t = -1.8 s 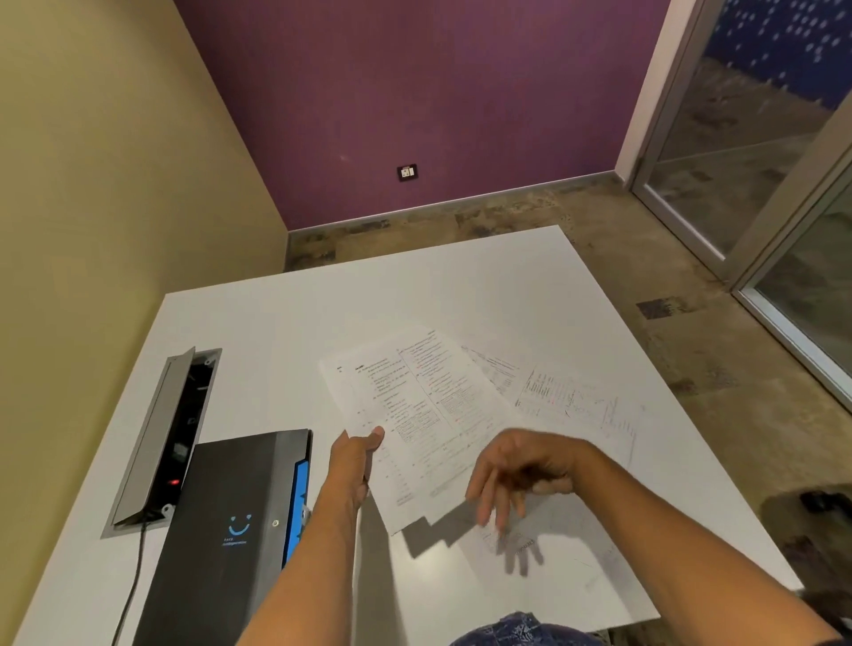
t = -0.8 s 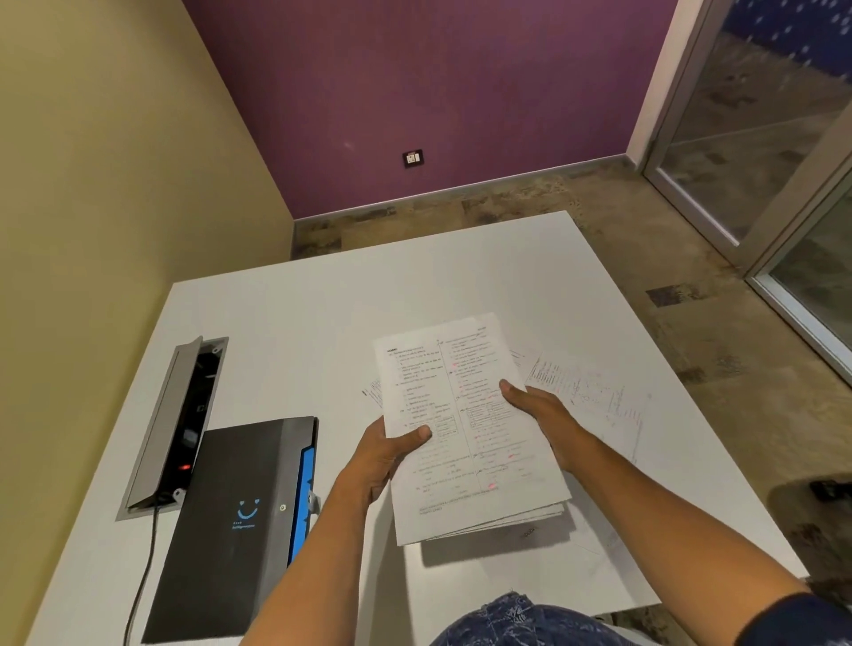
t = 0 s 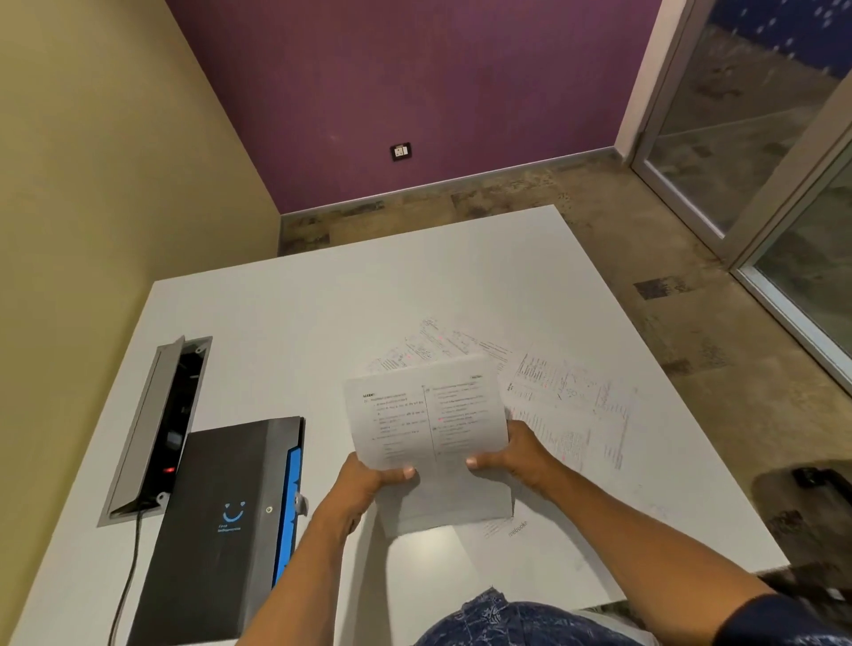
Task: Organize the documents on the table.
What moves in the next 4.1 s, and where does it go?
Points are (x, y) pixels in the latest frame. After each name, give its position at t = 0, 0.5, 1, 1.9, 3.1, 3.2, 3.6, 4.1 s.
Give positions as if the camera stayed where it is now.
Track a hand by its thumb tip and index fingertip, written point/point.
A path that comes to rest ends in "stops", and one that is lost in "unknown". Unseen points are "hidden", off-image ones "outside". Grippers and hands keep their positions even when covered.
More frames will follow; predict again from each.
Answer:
stack of printed papers: (434, 446) (430, 442) (437, 451) (399, 470) (483, 467) (484, 460) (470, 414) (469, 434)
printed question sheet: (434, 444) (430, 442) (437, 451) (399, 470) hidden hidden hidden hidden
sheet with pink highlights: (549, 446) (549, 446) (549, 452) (531, 373) (480, 429) (482, 430) (471, 405) (468, 431)
left hand: (419, 478)/(409, 443) (413, 462)/(403, 434) (404, 459)/(401, 443) (369, 482)/(369, 469) (403, 399)/(453, 421) (405, 396)/(450, 406) (443, 436)/(435, 406) (448, 476)/(443, 452)
right hand: (461, 465)/(461, 428) (462, 440)/(462, 420) (519, 434)/(540, 395) (576, 390)/(579, 381) (505, 436)/(505, 403) (505, 444)/(506, 404) (493, 430)/(500, 391) (493, 450)/(498, 428)

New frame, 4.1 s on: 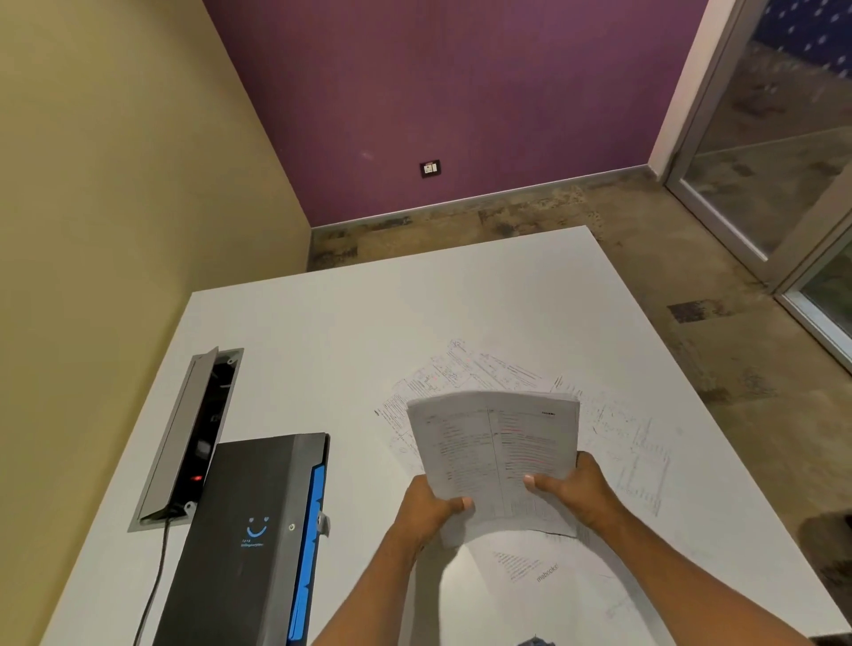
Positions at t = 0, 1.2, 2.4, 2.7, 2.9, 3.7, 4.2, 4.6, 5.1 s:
stack of printed papers: (497, 464) (551, 460) (536, 470) (536, 460) (535, 457) (510, 453) (532, 465) (507, 494) (513, 455)
sheet with pink highlights: (497, 461) (551, 460) (571, 438) (572, 428) (572, 425) (547, 448) (532, 461) (518, 509) (555, 412)
sheet with diagrams and handwritten notes: (426, 386) (433, 393) (507, 418) (497, 427) (491, 422) (502, 430) (454, 467) (450, 451) (482, 464)
left hand: (474, 506)/(469, 481) (411, 511)/(415, 488) (508, 503)/(514, 493) (484, 444)/(449, 405) (428, 418)/(404, 422) (451, 425)/(461, 416) (424, 404)/(449, 405) (523, 444)/(538, 438) (435, 417)/(419, 412)
right hand: (522, 483)/(527, 459) (569, 474)/(579, 449) (545, 450)/(545, 429) (543, 449)/(545, 420) (540, 445)/(543, 416) (538, 441)/(535, 417) (555, 456)/(551, 428) (533, 469)/(516, 434) (533, 447)/(530, 417)

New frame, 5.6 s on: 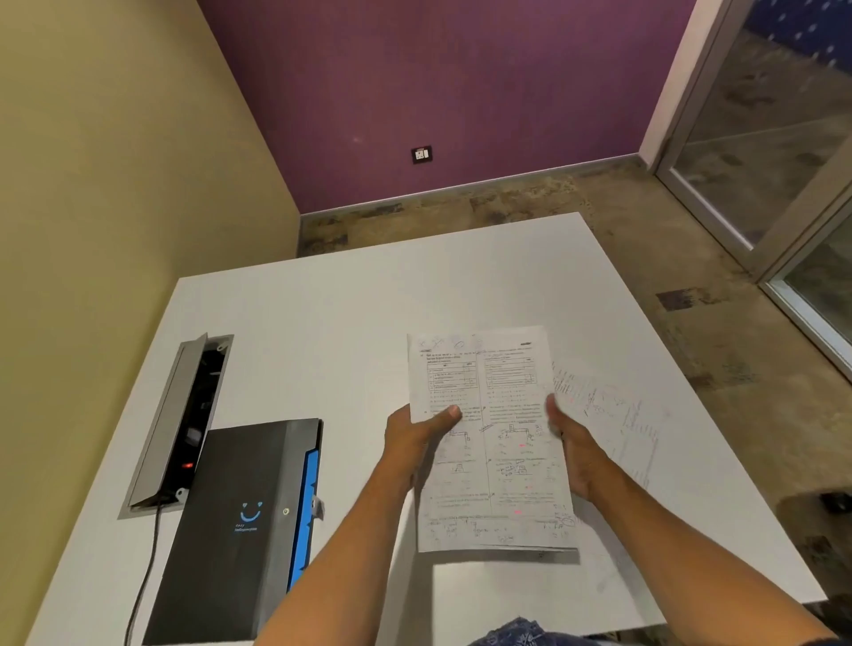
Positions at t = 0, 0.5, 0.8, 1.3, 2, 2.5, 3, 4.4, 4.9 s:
stack of printed papers: (487, 440) (536, 440) (541, 407) (581, 414) (581, 422) (583, 426) (570, 422) (487, 442) (464, 445)
sheet with diagrams and handwritten notes: (487, 440) (536, 440) (541, 407) (581, 414) (581, 422) (583, 426) (570, 422) (520, 502) (484, 526)
sheet with three round photos: hidden (448, 402) (443, 408) (450, 400) (463, 395) (451, 391) (411, 337) (477, 408) (461, 418)
hole-punched sheet with text and table: hidden (497, 367) (493, 364) (487, 359) (485, 354) (458, 315) (389, 246) (534, 341) (538, 321)
left hand: (465, 414)/(455, 401) (476, 462)/(465, 435) (442, 455)/(417, 428) (426, 427)/(404, 425) (429, 425)/(421, 421) (382, 358)/(384, 363) (325, 344)/(322, 344) (449, 429)/(445, 396) (436, 446)/(436, 419)
right hand: (537, 394)/(509, 403) (544, 464)/(556, 428) (560, 428)/(563, 418) (597, 438)/(603, 412) (599, 445)/(603, 423) (610, 438)/(611, 429) (593, 429)/(596, 423) (567, 386)/(555, 372) (615, 346)/(622, 346)

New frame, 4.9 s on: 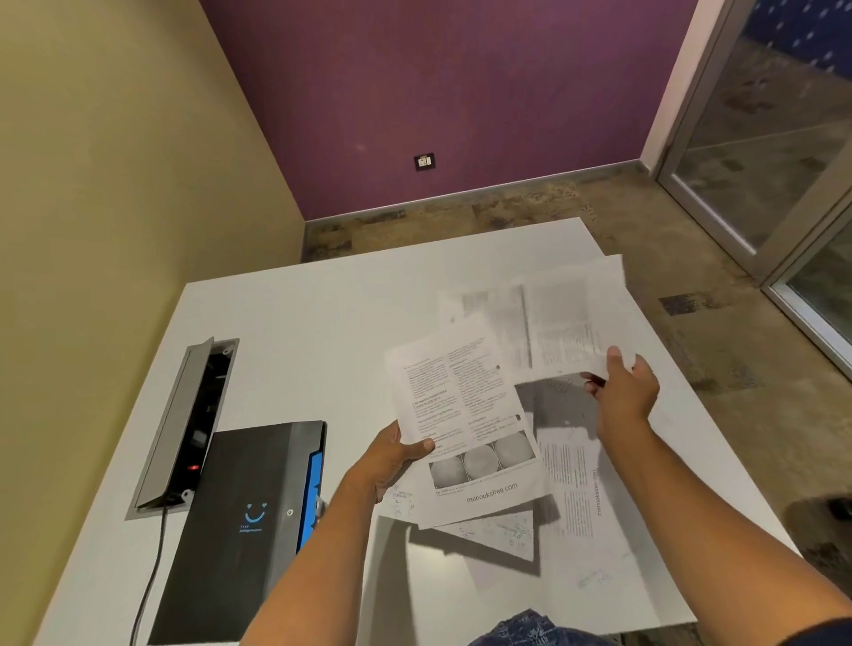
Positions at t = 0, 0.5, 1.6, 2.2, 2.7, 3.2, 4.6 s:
stack of printed papers: (466, 446) (433, 421) (444, 408) (411, 391) (438, 404) (460, 466) (484, 490)
sheet with diagrams and handwritten notes: (486, 526) (426, 477) (436, 455) (397, 444) (384, 457) (411, 499) hidden
sheet with three round photos: (463, 420) (426, 408) (400, 354) (398, 364) (442, 395) (438, 426) (432, 440)
hole-punched sheet with text and table: (539, 324) (540, 301) (463, 361) (506, 347) (517, 457) (502, 453) (508, 491)
left hand: (438, 447)/(438, 421) (423, 429)/(412, 404) (443, 398)/(431, 375) (412, 387)/(402, 364) (422, 405)/(421, 379) (452, 447)/(460, 421) (431, 465)/(447, 476)
right hand: (614, 348)/(622, 348) (559, 360)/(569, 346) (484, 424)/(494, 416) (572, 398)/(569, 376) (575, 398)/(555, 375) (534, 378)/(534, 372) (557, 473)/(541, 466)

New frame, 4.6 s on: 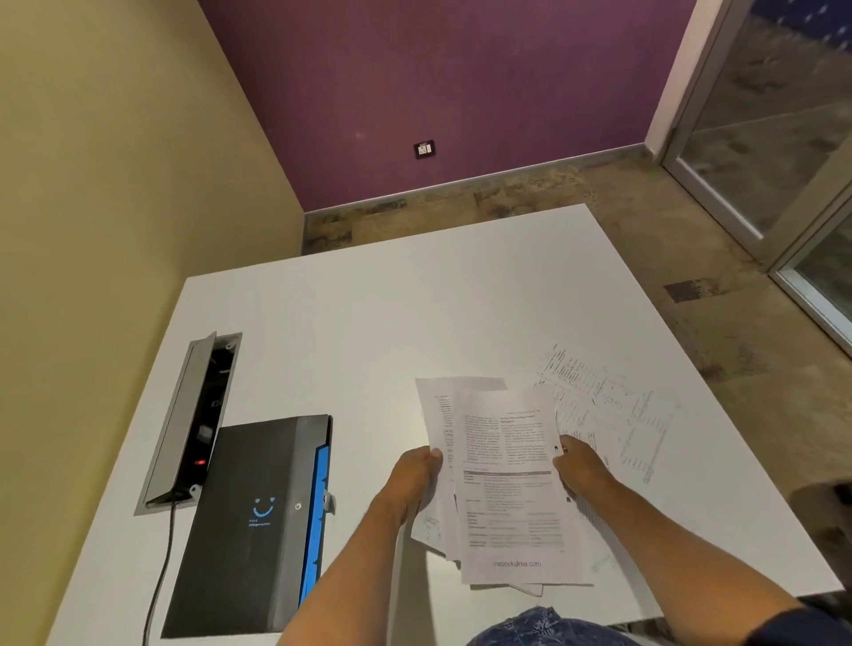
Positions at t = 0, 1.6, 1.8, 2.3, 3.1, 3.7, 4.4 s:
stack of printed papers: (493, 482) (470, 406) (471, 416) (486, 419) (490, 406) (487, 429) (447, 463)
hole-punched sheet with text and table: (516, 482) (468, 386) (466, 408) (478, 405) (490, 406) (487, 429) (447, 463)
left hand: (439, 458)/(455, 468) (430, 396)/(437, 388) (423, 405)/(422, 398) (438, 426)/(414, 386) (464, 427)/(448, 379) (451, 464)/(446, 440) (412, 480)/(412, 463)
right hand: (566, 464)/(549, 457) (521, 411)/(505, 415) (519, 414)/(522, 379) (536, 376)/(522, 372) (520, 427)/(522, 389) (514, 437)/(518, 413) (515, 471)/(511, 433)

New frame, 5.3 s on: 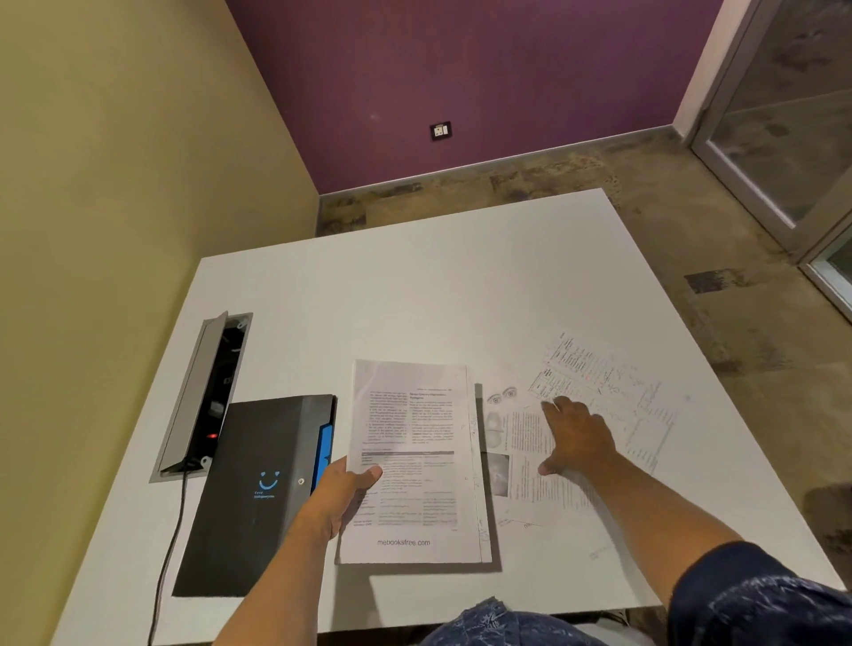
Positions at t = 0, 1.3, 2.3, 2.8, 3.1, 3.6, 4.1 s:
stack of printed papers: (414, 459) (403, 459) (400, 457) (395, 445) (393, 447) (403, 449) (419, 429)
hole-punched sheet with text and table: (414, 459) (403, 459) (400, 457) (395, 445) (393, 447) (403, 449) (380, 421)
sheet with eye drawings: (513, 397) (513, 397) (492, 394) (486, 392) (480, 342) (480, 306) (471, 392)
sheet with dark square photo: (535, 459) (535, 459) (535, 459) (505, 452) (493, 418) (498, 439) hidden
left hand: (380, 477)/(382, 461) (373, 477)/(372, 463) (367, 476)/(370, 463) (363, 464)/(366, 451) (361, 467)/(363, 456) (371, 464)/(369, 448) (390, 439)/(392, 421)
right hand: (535, 471)/(546, 403) (538, 468)/(547, 410) (495, 428)/(513, 377) (493, 402)/(505, 395) (498, 341)/(504, 344) (504, 276)/(514, 276) (479, 314)/(483, 302)

